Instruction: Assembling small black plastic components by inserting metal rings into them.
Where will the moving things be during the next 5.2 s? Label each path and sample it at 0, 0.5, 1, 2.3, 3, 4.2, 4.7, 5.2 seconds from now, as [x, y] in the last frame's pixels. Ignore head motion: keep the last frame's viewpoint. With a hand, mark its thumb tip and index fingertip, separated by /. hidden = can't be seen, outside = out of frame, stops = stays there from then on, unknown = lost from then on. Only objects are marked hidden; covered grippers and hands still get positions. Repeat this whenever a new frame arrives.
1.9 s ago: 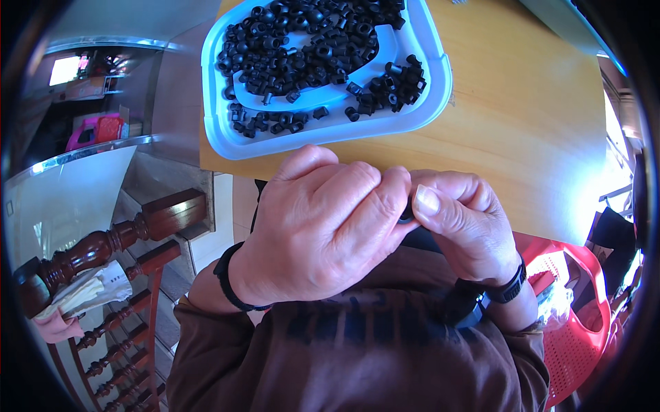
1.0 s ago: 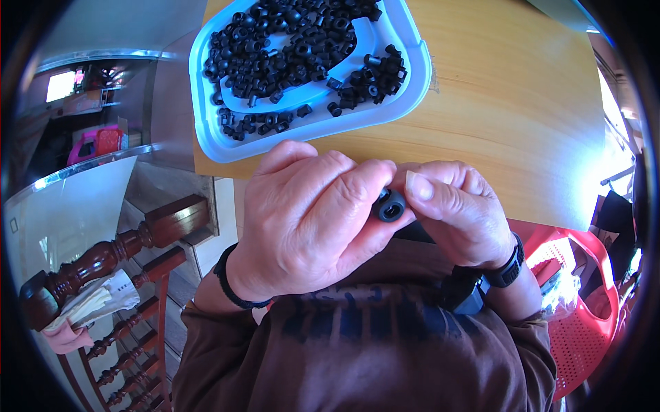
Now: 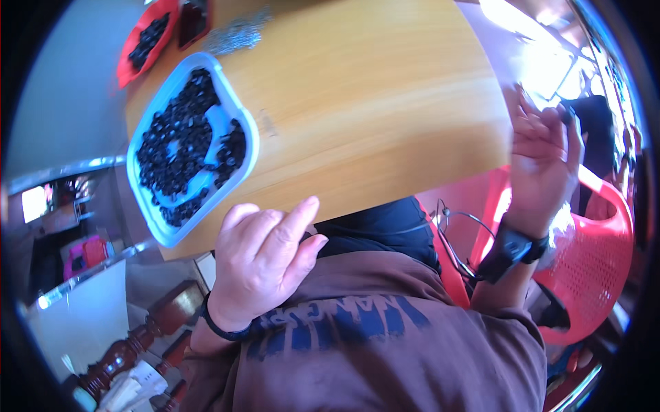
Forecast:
light blue plastic tray of black parts: [192, 149] [192, 149] [192, 149] [192, 149] [192, 149] [185, 161] [184, 166] [182, 156]
round black plastic shell: hidden hidden hidden [192, 164] [253, 206] [256, 247] stops
left hand: [315, 236]/[312, 201] [213, 219]/[202, 203] [176, 205]/[170, 197] [197, 176]/[186, 170] [245, 220]/[234, 202] [201, 77]/[197, 74] [178, 100]/[178, 97] [187, 75]/[185, 74]
right hand: [570, 125]/[554, 108] [528, 109]/[521, 107] [579, 115]/[573, 108] [277, 181]/[266, 178] [267, 211]/[251, 194] [265, 258]/[260, 245] stops

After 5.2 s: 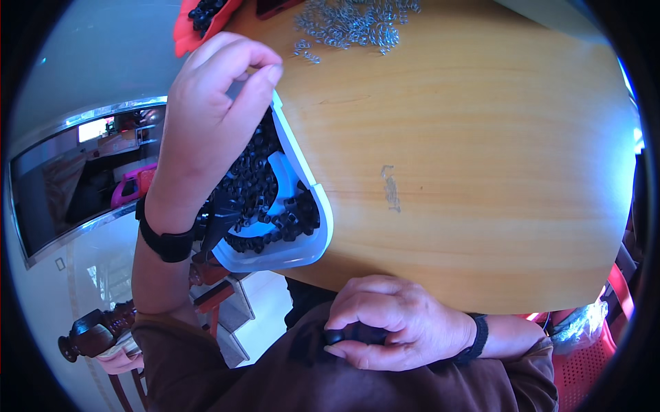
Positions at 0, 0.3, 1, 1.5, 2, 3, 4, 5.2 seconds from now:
round black plastic shell: [333, 337] [334, 337] [333, 336] [353, 315] [334, 320] [329, 302] [332, 293] [325, 297]
small metal spring: hidden hidden hidden [259, 246] [302, 328] [328, 296] [331, 287] [324, 292]
left hand: [268, 72]/[264, 67] [299, 63]/[292, 52] [308, 53]/[304, 46] [248, 249]/[253, 227] [298, 338]/[295, 312] [288, 291]/[278, 279] [299, 194]/[298, 181] [297, 304]/[307, 273]
right hand: [340, 349]/[345, 332] [341, 349]/[347, 333] [340, 348]/[347, 334] [359, 328]/[355, 318] [342, 331]/[326, 306] [333, 314]/[327, 293] [336, 301]/[325, 284] [331, 306]/[322, 286]

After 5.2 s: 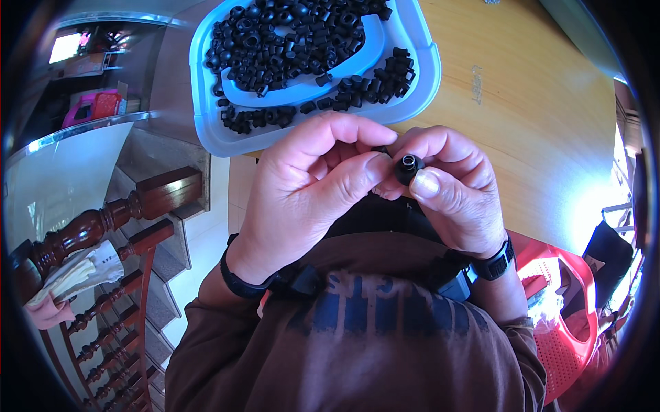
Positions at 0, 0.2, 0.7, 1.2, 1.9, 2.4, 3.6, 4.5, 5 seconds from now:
round black plastic shell: [408, 169] [412, 170] [406, 172] [403, 171] [402, 170] [403, 174] [406, 179] [394, 180] [394, 187]
small black plastic plunger: [382, 150] [385, 154] [385, 148] [394, 152] hidden hidden [399, 166] hidden hidden
left hand: [388, 164]/[393, 133] [385, 165]/[391, 133] [385, 164]/[392, 122] [390, 162]/[397, 127] [376, 172]/[396, 133] [374, 181]/[397, 138] [390, 180]/[378, 138] [367, 177]/[348, 161] [392, 193]/[362, 169]
right hand: [419, 179]/[403, 155] [424, 181]/[407, 158] [416, 182]/[403, 155] [410, 183]/[401, 156] [402, 187]/[400, 163] [415, 187]/[407, 163] [416, 186]/[398, 153] [392, 202]/[375, 183] [422, 178]/[389, 203]

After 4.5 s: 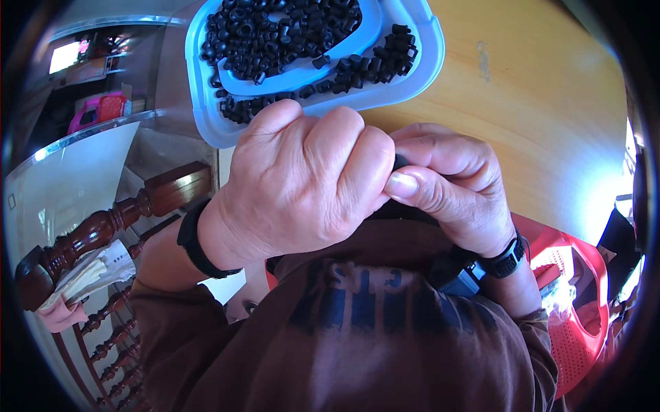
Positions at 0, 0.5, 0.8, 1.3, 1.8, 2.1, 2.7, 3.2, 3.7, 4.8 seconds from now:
round black plastic shell: hidden hidden hidden hidden hidden hidden hidden [342, 16] [336, 25] [411, 147]
left hand: [371, 161]/[349, 144] [398, 178]/[364, 152] [400, 182]/[358, 148] [388, 177]/[360, 163] unknown
right hand: [397, 187]/[378, 167] [428, 159]/[393, 188] [426, 143]/[387, 182] [425, 152]/[389, 185] [425, 139]/[370, 169] [428, 134]/[377, 166] [426, 149]/[381, 177] [425, 147]/[376, 175] [428, 142]/[377, 172] [424, 164]/[412, 135]

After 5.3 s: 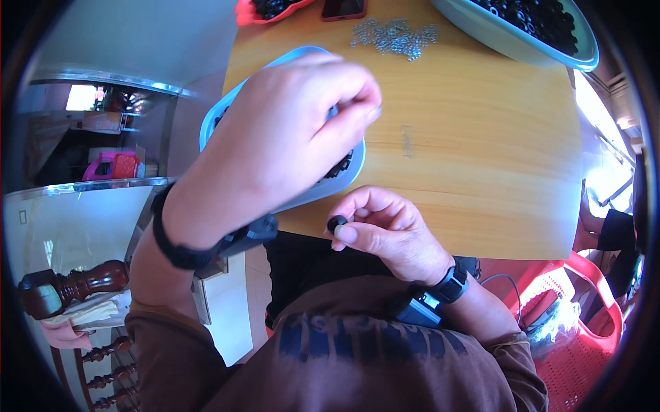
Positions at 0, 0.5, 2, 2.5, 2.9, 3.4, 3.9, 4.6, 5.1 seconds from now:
round black plastic shell: [337, 225] [326, 228] [318, 248] [322, 249] [330, 251] [344, 220] [343, 223] stops
small metal spring: hidden hidden hidden [323, 64] [290, 166] [320, 210] [301, 175] [292, 171] [328, 224]
left hand: [361, 113]/[357, 101] [405, 61]/[396, 54] [346, 40]/[333, 38] [321, 70]/[317, 70] [288, 165]/[293, 160] [319, 218]/[325, 197] [297, 180]/[301, 160] [290, 174]/[292, 157] [323, 230]/[324, 213]
right hand: [348, 232]/[340, 215] [335, 236]/[327, 224] [325, 264]/[315, 250] [329, 266]/[318, 249] [337, 262]/[328, 242] [353, 224]/[338, 202] [351, 226]/[334, 200] [345, 240]/[337, 217] [350, 239]/[341, 214]

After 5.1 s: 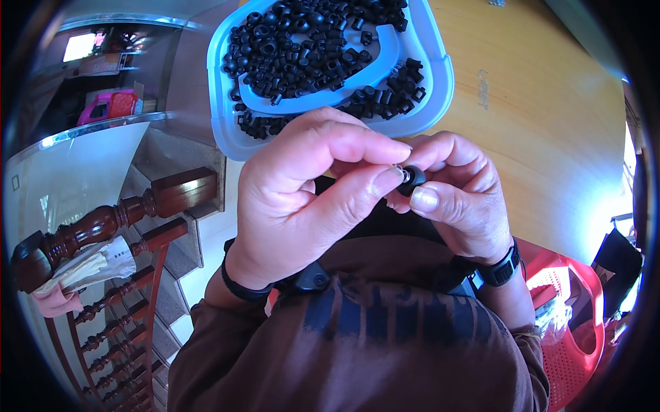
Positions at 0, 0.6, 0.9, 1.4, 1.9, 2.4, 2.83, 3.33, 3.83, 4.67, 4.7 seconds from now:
round black plastic shell: [411, 180] [407, 192] [404, 198] [400, 208] [399, 204] [401, 201] [405, 193] [407, 185] [406, 186] [412, 187] [412, 187]
small metal spring: [401, 173] [397, 187] [395, 194] [393, 204] [393, 199] [396, 195] [400, 187] [402, 180] [400, 181] hidden hidden
small black plastic plunger: hidden hidden hidden hidden hidden hidden [361, 131] [381, 170] [390, 176] hidden hidden
left hand: [392, 180]/[396, 156] [395, 218]/[415, 187] [393, 230]/[413, 200] [347, 100]/[355, 84] [349, 105]/[359, 89] [346, 105]/[351, 94] [342, 136]/[350, 119] [371, 176]/[384, 148] [383, 190]/[388, 156] [376, 195]/[408, 158] [379, 198]/[407, 159]
right hand: [419, 196]/[411, 161] [417, 212]/[412, 177] [409, 224]/[396, 190] [406, 225]/[392, 195] [406, 220]/[390, 194] [408, 215]/[392, 190] [412, 205]/[395, 180] [416, 200]/[400, 172] [414, 201]/[402, 174] [420, 199]/[408, 173] [421, 198]/[408, 173]

